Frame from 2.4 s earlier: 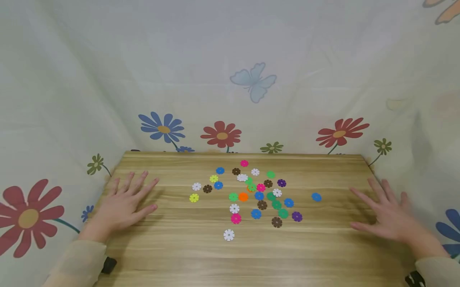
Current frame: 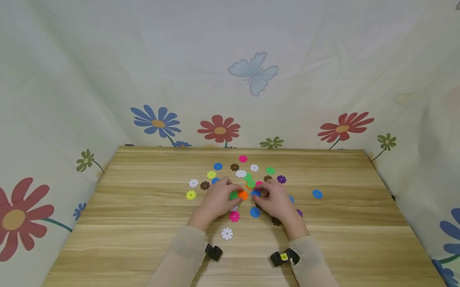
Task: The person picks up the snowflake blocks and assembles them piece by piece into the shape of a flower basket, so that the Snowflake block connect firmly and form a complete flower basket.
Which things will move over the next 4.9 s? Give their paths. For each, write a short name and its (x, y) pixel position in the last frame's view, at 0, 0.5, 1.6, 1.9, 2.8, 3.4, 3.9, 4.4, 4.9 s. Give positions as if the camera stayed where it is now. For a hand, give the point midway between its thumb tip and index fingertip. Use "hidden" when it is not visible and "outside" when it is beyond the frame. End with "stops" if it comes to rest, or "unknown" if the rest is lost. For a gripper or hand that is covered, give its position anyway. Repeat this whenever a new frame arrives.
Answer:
orange snowflake block: (244, 195) (246, 197) (255, 189) (255, 191) (271, 185) (264, 188) (256, 191) stops
light green snowflake block: (234, 195) (236, 197) (247, 187) (250, 188) (267, 180) (262, 181) (253, 184) stops
blue snowflake block: (256, 193) (256, 193) (256, 193) (256, 193) (253, 197) (246, 194) (248, 188) stops
left hand: (239, 194) (234, 196) (243, 187) (244, 188) (249, 195) (241, 193) (244, 187) stops
right hand: (248, 192) (241, 196) (252, 187) (251, 189) (266, 180) (261, 184) (252, 186) stops

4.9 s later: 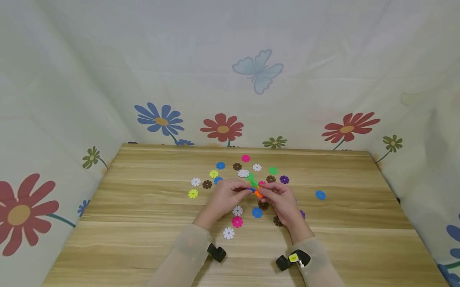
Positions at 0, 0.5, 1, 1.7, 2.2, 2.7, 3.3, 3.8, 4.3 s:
brown snowflake block: (207, 184) (207, 184) (207, 184) (207, 184) (208, 185) (236, 180) (248, 188) (249, 190) (251, 191)
left hand: (248, 189) (249, 191) (245, 188) (204, 179) (205, 185) (232, 180) (244, 187) (245, 189) (247, 191)

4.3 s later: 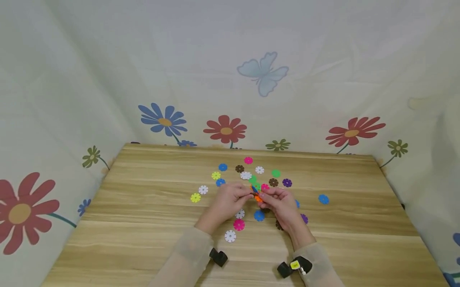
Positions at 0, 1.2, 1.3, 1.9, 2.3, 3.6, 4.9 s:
brown snowflake block: (254, 194) (253, 193) (252, 190) (256, 184) (257, 183) (255, 185) (253, 188)
white snowflake block: (203, 190) (203, 190) (203, 190) (204, 190) (204, 188) (247, 189) (250, 192)
left hand: (249, 193) (245, 189) (242, 186) (201, 186) (201, 188) (242, 187) (247, 190)

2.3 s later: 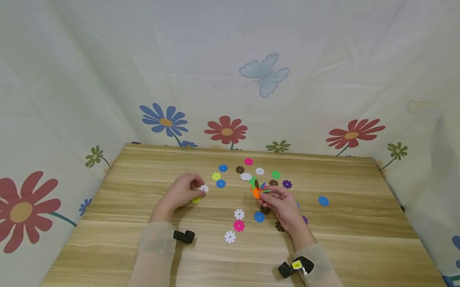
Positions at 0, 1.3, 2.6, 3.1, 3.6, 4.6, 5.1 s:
white snowflake block: (204, 188) (248, 190) (251, 193) (249, 190) (254, 186) stops
yellow snowflake block: (195, 200) (195, 200) (195, 200) (195, 200) (195, 200) (211, 182) (242, 185)
left hand: (201, 188) (243, 188) (247, 191) (243, 188) (204, 185) (208, 180) (238, 183)

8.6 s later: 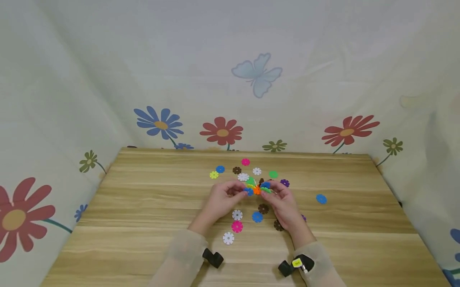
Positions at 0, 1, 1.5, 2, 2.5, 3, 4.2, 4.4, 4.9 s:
light green snowflake block: (267, 191) (263, 194) (264, 192) (257, 204) (260, 203) (260, 202) (258, 198) stops
blue snowflake block: (266, 185) (264, 189) (265, 188) (262, 200) stops
brown snowflake block: (261, 183) (259, 184) (261, 184) (261, 193) stops
yellow snowflake block: (214, 175) (214, 175) (214, 175) (214, 175) (214, 175) (219, 189) (246, 188) (248, 189) (249, 191)
left hand: (243, 190) (243, 190) (244, 189) (243, 189) (212, 174) (216, 185) (240, 188) (241, 189) (243, 190)

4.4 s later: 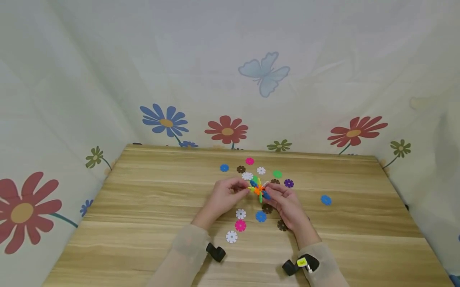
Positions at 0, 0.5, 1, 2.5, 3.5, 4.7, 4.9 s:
white snowflake block: (241, 214) (241, 214) (241, 214) (241, 214) (240, 197) (254, 187) (254, 188)
left hand: (245, 188) (247, 189) (248, 190) (238, 204) (237, 194) (250, 188) (250, 189)

